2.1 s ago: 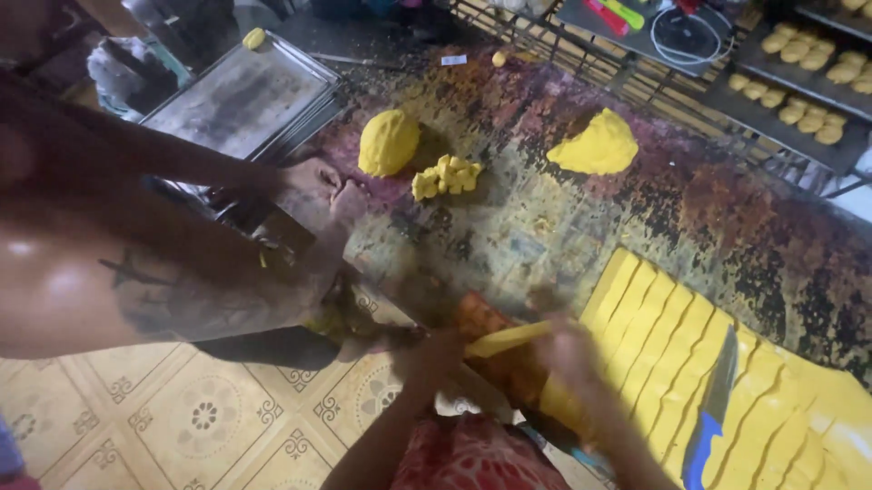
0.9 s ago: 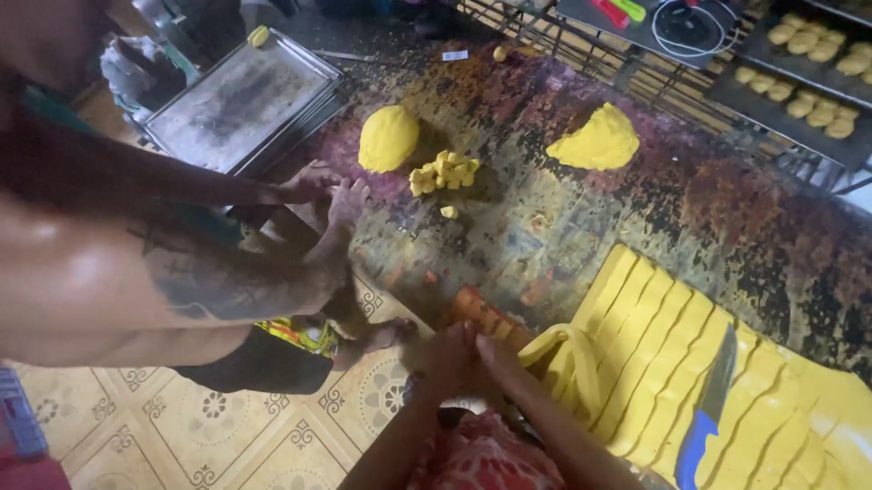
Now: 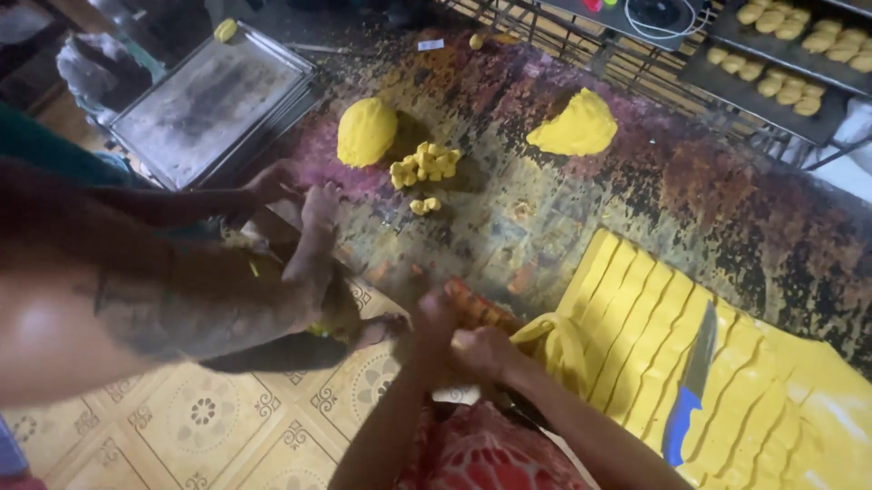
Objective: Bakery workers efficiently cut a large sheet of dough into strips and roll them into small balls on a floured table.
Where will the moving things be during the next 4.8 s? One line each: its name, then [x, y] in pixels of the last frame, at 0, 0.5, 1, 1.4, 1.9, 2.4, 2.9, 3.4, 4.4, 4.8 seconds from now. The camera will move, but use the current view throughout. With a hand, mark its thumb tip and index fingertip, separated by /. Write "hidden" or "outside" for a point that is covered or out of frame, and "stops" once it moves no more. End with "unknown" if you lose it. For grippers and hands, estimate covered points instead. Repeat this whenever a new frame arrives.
yellow dough strip: [556, 331] [558, 335] [562, 336] [560, 337] [557, 352] [559, 355] [558, 367] [551, 363] [559, 377] [537, 389]
left hand: [456, 288]/[443, 295] [473, 330]/[466, 335] [461, 301]/[464, 305] [459, 294]/[439, 279] [472, 313]/[463, 327] [478, 328]/[471, 312] [461, 295]/[445, 267] [464, 293]/[455, 304] [492, 331]/[478, 339] [472, 314]/[467, 293]
right hand: [465, 344]/[470, 337] [475, 344]/[475, 327] [464, 338]/[471, 317] [470, 338]/[472, 333] [486, 341]/[482, 336] [488, 347]/[473, 318] [488, 311]/[479, 290] [472, 347]/[472, 338] [481, 353]/[486, 340] [480, 302]/[481, 299]

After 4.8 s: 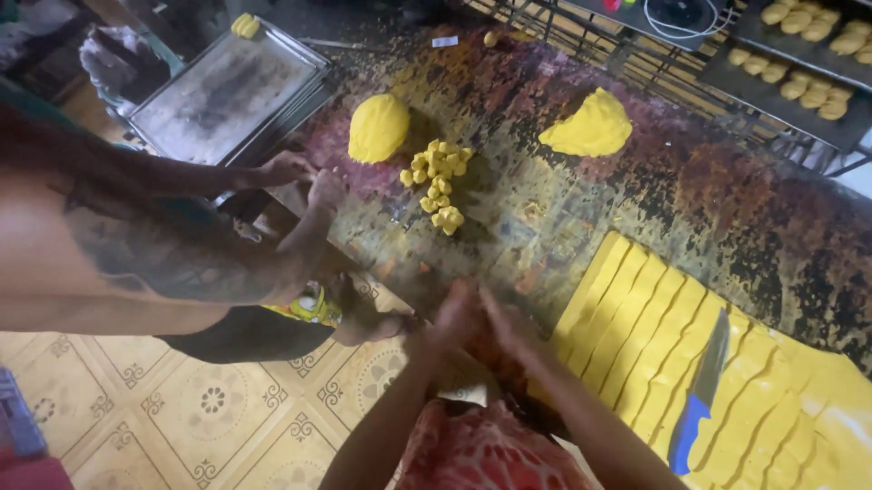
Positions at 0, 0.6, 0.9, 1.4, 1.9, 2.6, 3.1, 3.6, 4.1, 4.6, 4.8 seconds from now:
yellow dough strip: [540, 387] [488, 315] [490, 330] [485, 331] hidden hidden hidden hidden hidden hidden hidden
left hand: [477, 309]/[472, 288] [474, 280]/[462, 274] [492, 330]/[486, 315] [497, 315]/[487, 311] [487, 314]/[463, 293] [463, 296]/[451, 269] [477, 316]/[470, 316] [480, 365]/[486, 342] [440, 290]/[428, 278] [492, 337]/[489, 334] [549, 336]/[547, 330]
right hand: [485, 297]/[486, 295] [483, 318]/[489, 308] [484, 349]/[488, 315] [489, 344]/[489, 331] [481, 333]/[477, 316] [494, 321]/[492, 309] [480, 344]/[488, 320] [487, 358]/[479, 337] [445, 353]/[444, 347] [525, 357]/[532, 347] [604, 345]/[605, 338]

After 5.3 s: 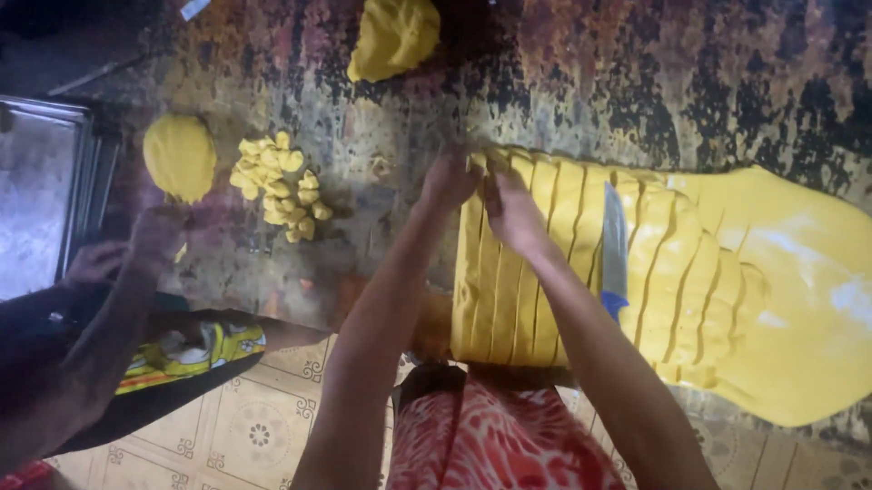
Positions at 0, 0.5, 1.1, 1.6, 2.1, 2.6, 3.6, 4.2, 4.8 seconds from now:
yellow dough strip: [470, 252] [415, 289] [387, 319] [378, 367] [383, 325] [412, 276] [420, 270] [441, 263] [443, 273]
left hand: [476, 169]/[471, 144] [351, 328]/[331, 308] [306, 344]/[308, 326] [330, 331]/[330, 316] [295, 346]/[308, 332] [281, 348]/[297, 368] [304, 306]/[311, 318] [334, 329]/[334, 325] [342, 324]/[343, 332]
right hand: [488, 194]/[485, 164] [443, 300]/[455, 268] [412, 357]/[406, 357] [383, 397]/[392, 396] [375, 335]/[371, 321] [330, 353]/[334, 353] [314, 368]/[316, 343] [344, 347]/[355, 329] [362, 338]/[345, 320]

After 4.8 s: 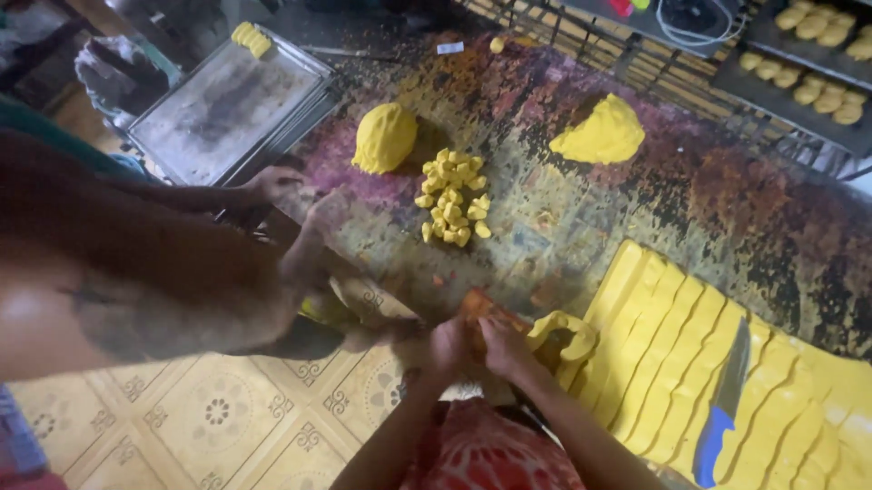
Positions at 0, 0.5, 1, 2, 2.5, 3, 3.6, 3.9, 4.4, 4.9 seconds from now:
yellow dough strip: [570, 325] [569, 338] [565, 334] [564, 342] [553, 339] [545, 349] [485, 327] [486, 335] [491, 316] [495, 296]
left hand: [474, 325]/[467, 333] [467, 314]/[460, 293] [466, 290]/[459, 300] [467, 314]/[453, 296] [467, 285]/[459, 290] [491, 349]/[480, 326] [482, 326]/[483, 329] [471, 308]/[465, 321] [484, 310]/[479, 326] [475, 283]/[461, 272]
right hand: [490, 345]/[478, 323] [473, 326]/[477, 298] [451, 354]/[465, 335] [482, 321]/[473, 300] [469, 342]/[480, 335] [480, 345]/[482, 325] [499, 333]/[480, 307] [484, 345]/[485, 346] [470, 335]/[481, 312] [488, 318]/[490, 306]

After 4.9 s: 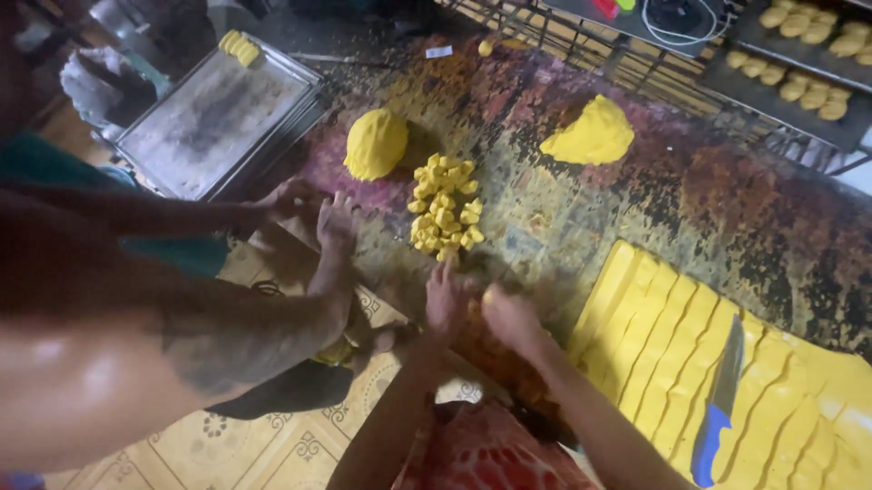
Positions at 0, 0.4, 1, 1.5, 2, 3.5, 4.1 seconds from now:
yellow dough strip: [610, 327] [610, 327] [610, 327] [610, 327] [610, 327] [704, 310] [520, 341]
left hand: [470, 282]/[456, 271] [490, 314]/[482, 325] [491, 334]/[481, 317] [474, 268]/[451, 241] [484, 316]/[480, 332] [653, 274]/[647, 255] [471, 326]/[465, 316]
right hand: [484, 318]/[485, 306] [498, 333]/[488, 315] [467, 338]/[474, 316] [482, 305]/[488, 304] [490, 352]/[486, 320] [685, 292]/[697, 270] [550, 365]/[552, 355]

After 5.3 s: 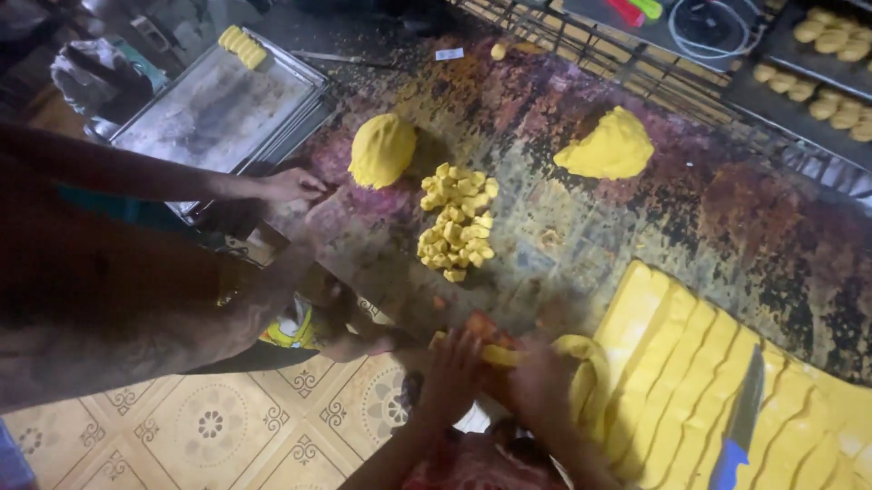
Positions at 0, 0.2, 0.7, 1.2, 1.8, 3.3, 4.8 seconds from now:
yellow dough strip: [570, 346] [562, 345] [582, 360] [581, 365] stops
left hand: [484, 368]/[480, 340] [479, 330]/[469, 297] [473, 366]/[468, 360] [468, 346]/[445, 357] [467, 337]/[457, 349] [487, 377]/[477, 359] [493, 355]/[488, 345]
right hand: [531, 366]/[538, 362] [479, 336]/[491, 310] [461, 372]/[464, 340] [464, 383]/[473, 376] [475, 376]/[463, 347] [486, 376]/[475, 335] [508, 371]/[493, 341]

